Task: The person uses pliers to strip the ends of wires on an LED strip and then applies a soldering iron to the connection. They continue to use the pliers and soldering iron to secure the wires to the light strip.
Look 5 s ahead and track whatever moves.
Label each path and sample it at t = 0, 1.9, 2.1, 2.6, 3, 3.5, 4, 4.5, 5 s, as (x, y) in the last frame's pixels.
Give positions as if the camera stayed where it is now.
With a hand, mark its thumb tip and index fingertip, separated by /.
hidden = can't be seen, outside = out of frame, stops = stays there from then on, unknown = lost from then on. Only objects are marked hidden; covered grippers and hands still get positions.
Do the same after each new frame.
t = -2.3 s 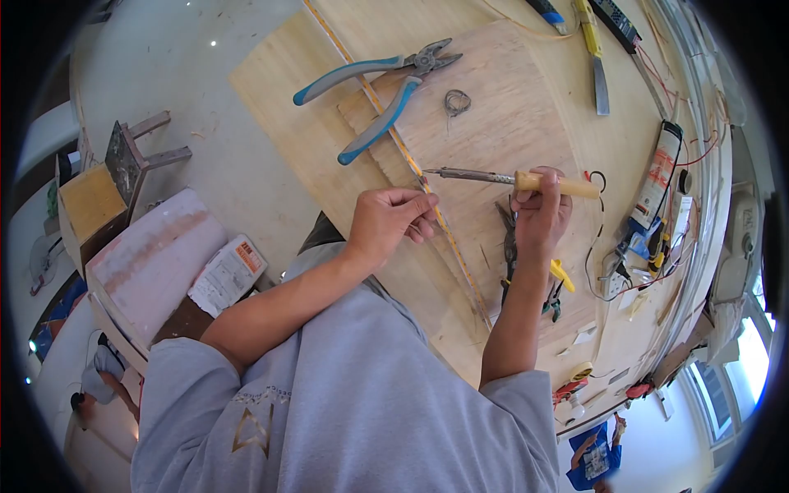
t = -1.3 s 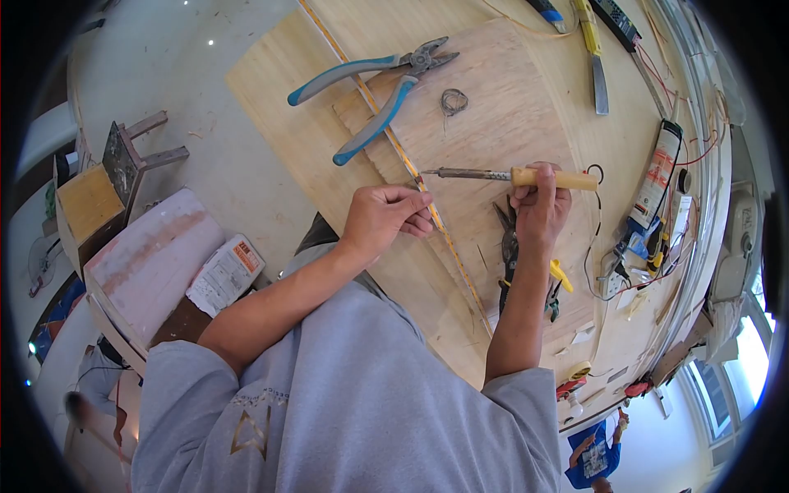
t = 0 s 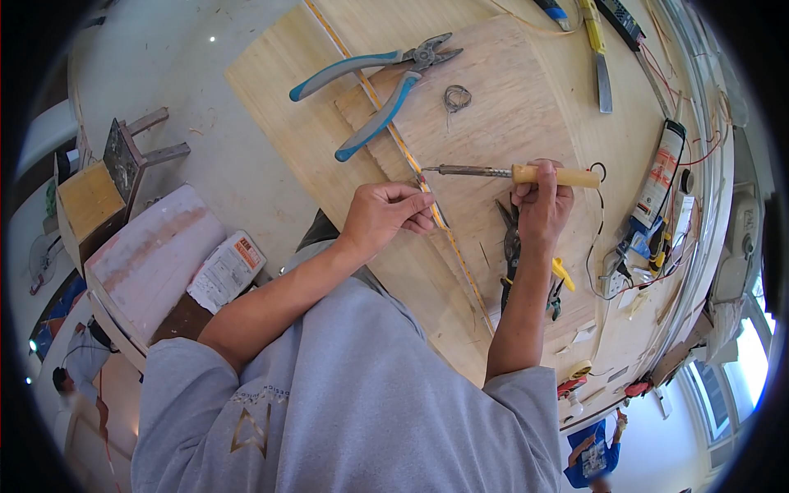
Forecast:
wooden-handled soldering iron: (512, 174) (512, 173) (512, 173) (511, 173) (512, 173) (514, 172) (518, 211) (515, 229) (513, 249)

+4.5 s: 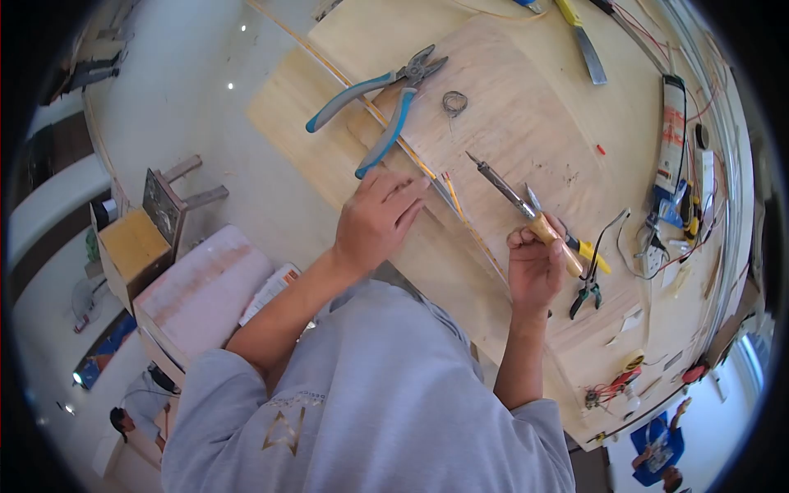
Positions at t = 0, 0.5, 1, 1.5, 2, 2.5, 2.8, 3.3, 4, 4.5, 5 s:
wooden-handled soldering iron: (531, 216) (534, 236) (523, 234) (516, 232) (512, 234) (516, 215) (588, 201) (473, 45) outside (461, 25) (387, 72)
blue and grey pliers: (391, 96) (391, 96) (391, 96) (391, 96) (391, 96) (391, 96) (391, 96) (391, 96) (390, 91) (372, 99) (365, 104)
yellow LED strip with short wire leads: (485, 246) (485, 246) (489, 253) (488, 249) (488, 248) (488, 245) (487, 250) (473, 249) (457, 246) (457, 246) (446, 247)
left hand: (423, 202)/(426, 184) (432, 196)/(455, 183) (432, 218)/(459, 205) (446, 215)/(465, 199) (447, 213)/(467, 199) (449, 213)/(466, 198) (448, 215)/(465, 199) (448, 219)/(458, 200) (373, 141)/(348, 86) (337, 141)/(320, 101) (442, 200)/(435, 209)
right hand: (562, 245)/(549, 214) (555, 262)/(550, 237) (534, 255)/(536, 233) (525, 250)/(531, 231) (524, 246)/(525, 232) (542, 223)/(528, 215) (628, 203)/(601, 194) (450, 10)/(477, 34) outside outside/(452, 7) (364, 37)/(382, 58)

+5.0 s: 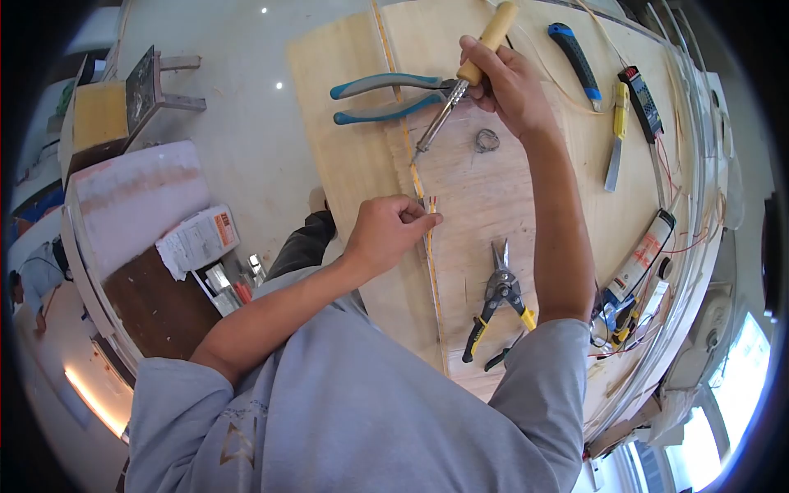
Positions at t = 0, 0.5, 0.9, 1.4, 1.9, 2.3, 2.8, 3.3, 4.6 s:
wooden-handled soldering iron: (464, 84) (509, 143) (514, 181) stops
right hand: (470, 43)/(466, 69) (543, 128)/(515, 131) (537, 163)/(525, 171) (532, 167)/(523, 173) stops

